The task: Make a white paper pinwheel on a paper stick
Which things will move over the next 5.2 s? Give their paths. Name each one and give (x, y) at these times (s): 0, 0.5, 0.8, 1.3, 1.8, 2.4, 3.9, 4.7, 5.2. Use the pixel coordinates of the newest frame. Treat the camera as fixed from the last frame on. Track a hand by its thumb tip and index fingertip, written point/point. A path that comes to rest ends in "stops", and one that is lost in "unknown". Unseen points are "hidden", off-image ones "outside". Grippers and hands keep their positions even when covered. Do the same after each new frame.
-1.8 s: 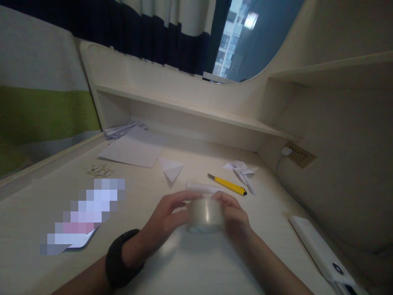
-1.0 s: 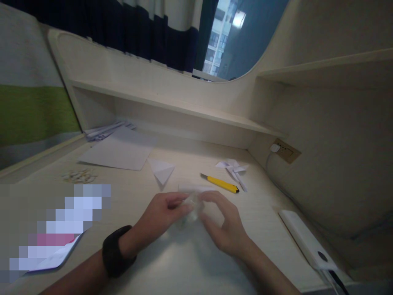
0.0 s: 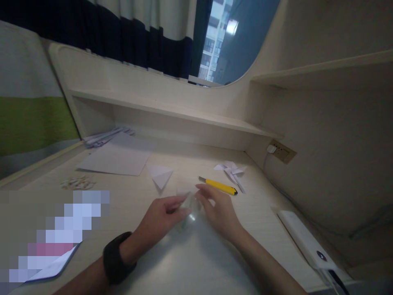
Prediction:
roll of clear tape: (189, 211) (187, 209) (187, 209) (186, 213) (187, 215) (183, 216) (191, 227) (186, 241) (190, 228)
left hand: (191, 211)/(195, 200) (191, 213)/(194, 199) (194, 218)/(192, 217) (190, 208)/(192, 210) (192, 230)/(193, 198) (191, 218)/(190, 200) (193, 240)/(191, 202) (189, 236)/(185, 213) (188, 234)/(182, 212)
right hand: (201, 197)/(195, 187) (197, 193)/(193, 194) (196, 193)/(193, 197) (204, 192)/(203, 197) (214, 179)/(215, 182) (235, 202)/(236, 205) (211, 180)/(212, 182) (191, 192)/(193, 194) (190, 191)/(191, 194)

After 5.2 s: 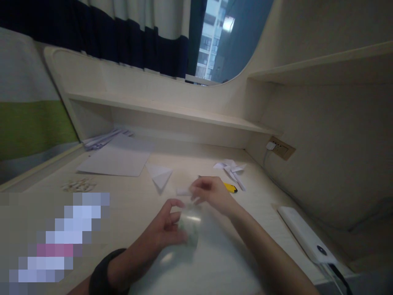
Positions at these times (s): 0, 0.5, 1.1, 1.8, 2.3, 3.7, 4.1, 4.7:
roll of clear tape: (190, 227) (188, 230) (181, 229) (184, 237) (182, 236) (152, 215) (182, 173) (204, 152)
left hand: (189, 232)/(182, 211) (190, 217)/(188, 216) (171, 231)/(169, 233) (176, 202)/(177, 213) (175, 195)/(171, 206) (150, 172)/(146, 189) (158, 164)/(166, 172) (201, 162)/(201, 155)
right hand: (189, 190)/(190, 193) (195, 192)/(191, 195) (202, 217)/(191, 203) (201, 226)/(197, 223) (191, 241)/(192, 231) (169, 236)/(150, 204) (184, 185)/(181, 165) (205, 165)/(207, 149)

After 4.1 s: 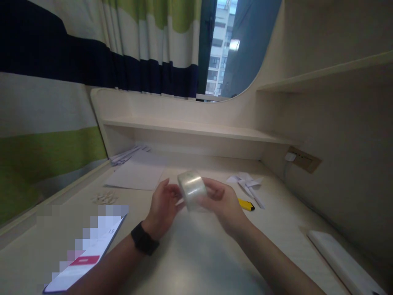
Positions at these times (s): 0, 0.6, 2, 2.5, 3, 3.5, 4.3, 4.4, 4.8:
roll of clear tape: (193, 189) (214, 169) (209, 174) (211, 172) (211, 173) (208, 176) (208, 177) (207, 177) (201, 171)
left hand: (172, 180)/(178, 188) (211, 178)/(211, 171) (205, 172)/(212, 178) (203, 173)/(208, 185) (205, 173)/(210, 183) (204, 173)/(207, 185) (203, 173)/(207, 185) (203, 171)/(208, 183) (207, 177)/(209, 177)
right hand: (195, 202)/(193, 181) (216, 182)/(218, 165) (206, 197)/(216, 188) (206, 196)/(216, 189) (203, 194)/(215, 188) (202, 199)/(211, 191) (202, 197)/(208, 193) (202, 197)/(208, 193) (216, 181)/(221, 174)

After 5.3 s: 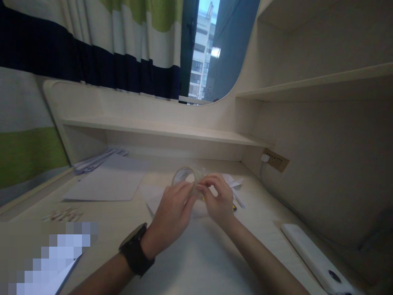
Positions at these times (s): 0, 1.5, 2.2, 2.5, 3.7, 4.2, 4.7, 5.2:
roll of clear tape: (185, 182) (175, 191) (174, 194) (176, 198) (179, 212) (176, 174) (173, 175) (170, 173)
left hand: (196, 195)/(200, 193) (180, 191)/(169, 192) (180, 197)/(173, 195) (181, 202)/(176, 199) (182, 218)/(174, 211) (178, 180)/(178, 174) (171, 178)/(172, 174) (170, 174)/(167, 178)
right hand: (201, 184)/(200, 188) (208, 189)/(202, 187) (209, 200)/(201, 208) (191, 216)/(194, 200) (205, 223)/(204, 210) (193, 179)/(191, 175) (188, 177)/(185, 174) (181, 180)/(179, 177)

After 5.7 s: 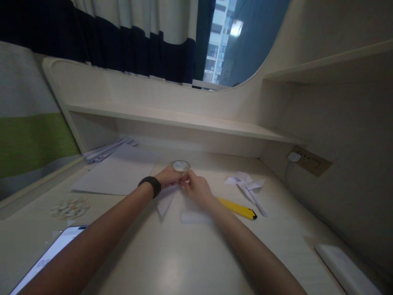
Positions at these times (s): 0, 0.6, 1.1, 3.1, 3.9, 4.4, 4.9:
yellow utility knife: (235, 208) (226, 213) (224, 197) hidden (200, 180) (194, 171) (189, 172)
left hand: (188, 177)/(181, 181) (177, 178)/(176, 183) (177, 176)/(177, 181) (180, 175)/(185, 171) (178, 168)/(179, 169) stops
right hand: (186, 183)/(185, 178) (228, 207)/(231, 203) (228, 201)/(227, 198) unknown

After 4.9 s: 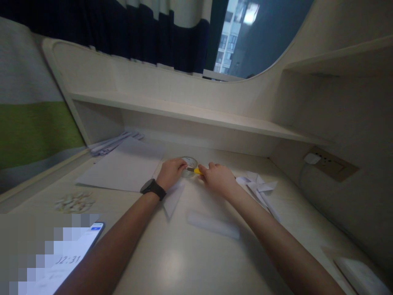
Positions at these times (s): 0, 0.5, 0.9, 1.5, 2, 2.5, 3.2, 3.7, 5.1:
yellow utility knife: (199, 171) (198, 171) (199, 171) (198, 161) (206, 166) (225, 188) (239, 201) stops
rolled white paper stick: (213, 225) (213, 225) (213, 225) (213, 225) (213, 225) (213, 225) (213, 225) (213, 225) (201, 233)
left hand: (187, 165)/(188, 167) (188, 166)/(189, 168) (187, 166)/(189, 168) (186, 166)/(187, 168) (181, 158)/(181, 161) (208, 171)/(203, 166) (218, 228)/(219, 211) (208, 229)/(212, 213) (204, 233)/(199, 240)
right hand: (201, 176)/(202, 169) (200, 176)/(201, 168) (200, 175)/(202, 169) (191, 170)/(191, 167) (197, 172)/(201, 165) (226, 192)/(229, 189) (223, 210)/(223, 213) (248, 211)/(247, 213) (212, 227)/(219, 205)

